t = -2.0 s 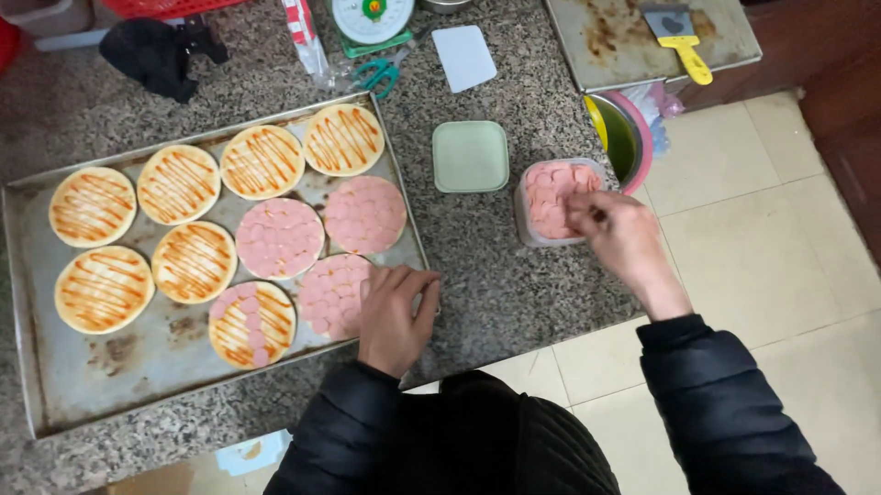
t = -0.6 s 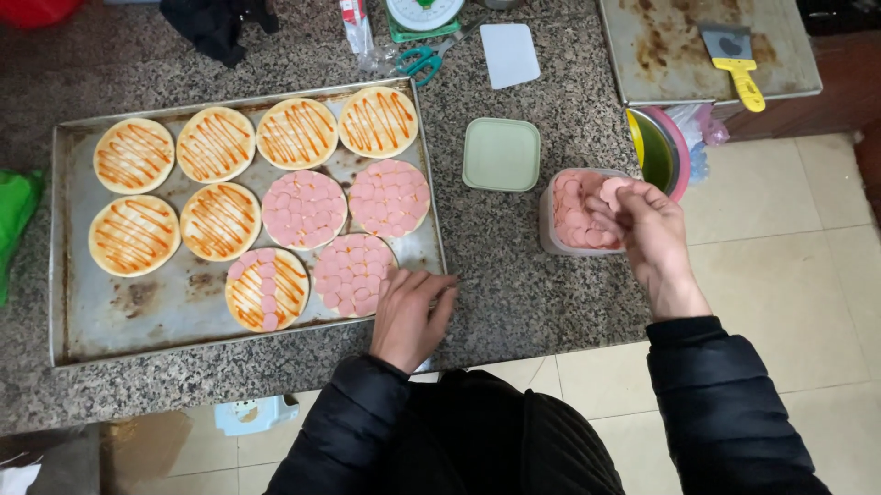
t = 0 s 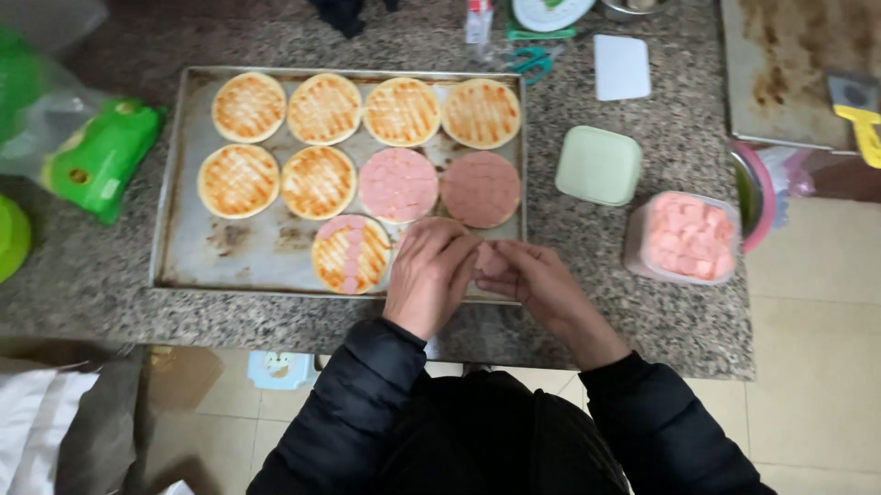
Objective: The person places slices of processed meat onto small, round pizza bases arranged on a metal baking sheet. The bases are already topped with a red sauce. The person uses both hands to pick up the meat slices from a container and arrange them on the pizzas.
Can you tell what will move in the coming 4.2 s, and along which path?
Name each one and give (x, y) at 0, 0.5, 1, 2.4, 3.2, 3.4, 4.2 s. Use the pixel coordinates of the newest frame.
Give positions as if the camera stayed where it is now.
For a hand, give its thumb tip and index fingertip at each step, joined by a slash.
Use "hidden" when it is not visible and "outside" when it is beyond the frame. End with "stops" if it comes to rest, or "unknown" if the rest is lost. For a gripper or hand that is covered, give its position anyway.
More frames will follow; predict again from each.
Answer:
small stack of pink meat slices: (487, 260) (401, 266) (374, 262) (364, 263) (356, 269) stops
left hand: (478, 252)/(480, 241) (381, 268)/(385, 252) (298, 244)/(295, 252) (299, 234)/(292, 260) (327, 272)/(327, 268) (310, 267)/(312, 267) (309, 260)/(304, 266)
right hand: (497, 247)/(477, 261) (392, 252)/(393, 262) (374, 249)/(375, 257) (366, 252)/(364, 257) (347, 260)/(348, 259) (350, 265)/(354, 262) (358, 263)/(357, 260)

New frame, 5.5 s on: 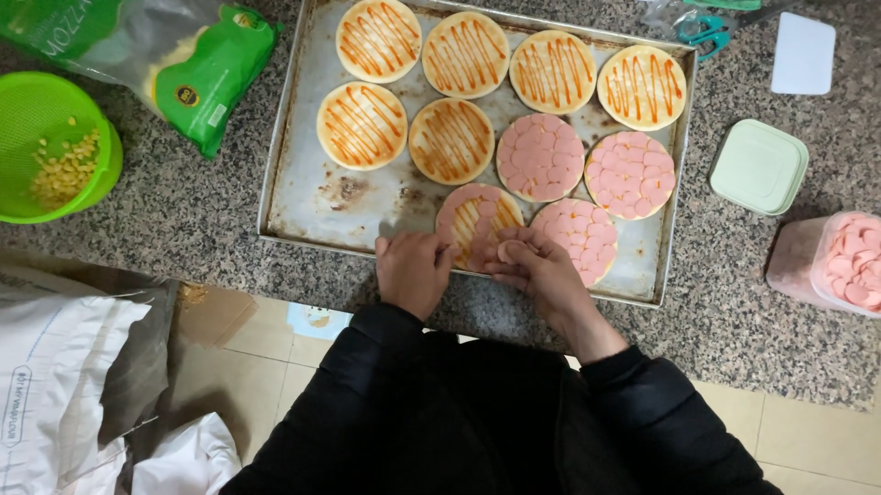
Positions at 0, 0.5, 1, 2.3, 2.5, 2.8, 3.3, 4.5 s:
left hand: (451, 251)/(443, 254) (468, 255)/(450, 258) (447, 243)/(437, 259) (445, 238)/(442, 239) (465, 250)/(459, 254) (463, 248)/(452, 262) (477, 241)/(467, 243) (495, 249)/(493, 242)

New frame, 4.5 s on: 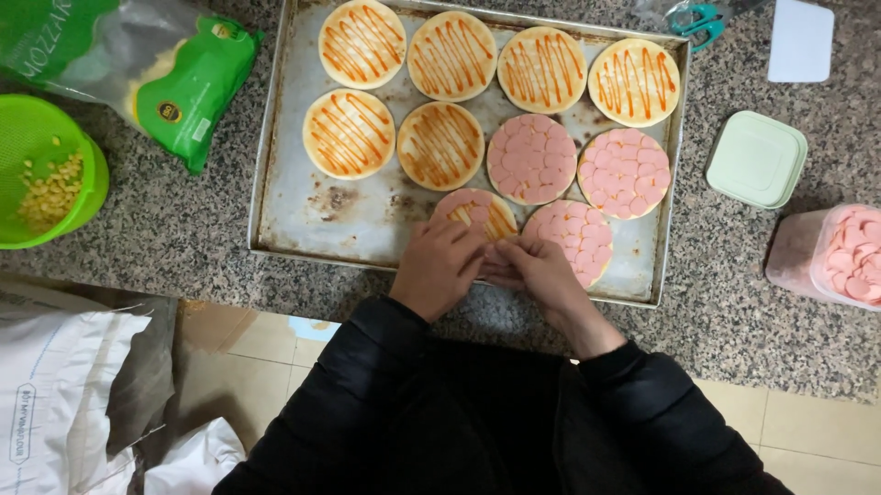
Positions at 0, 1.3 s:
left hand: (487, 258)/(484, 250) (527, 254)/(510, 259)
right hand: (495, 243)/(487, 250) (741, 269)/(736, 279)

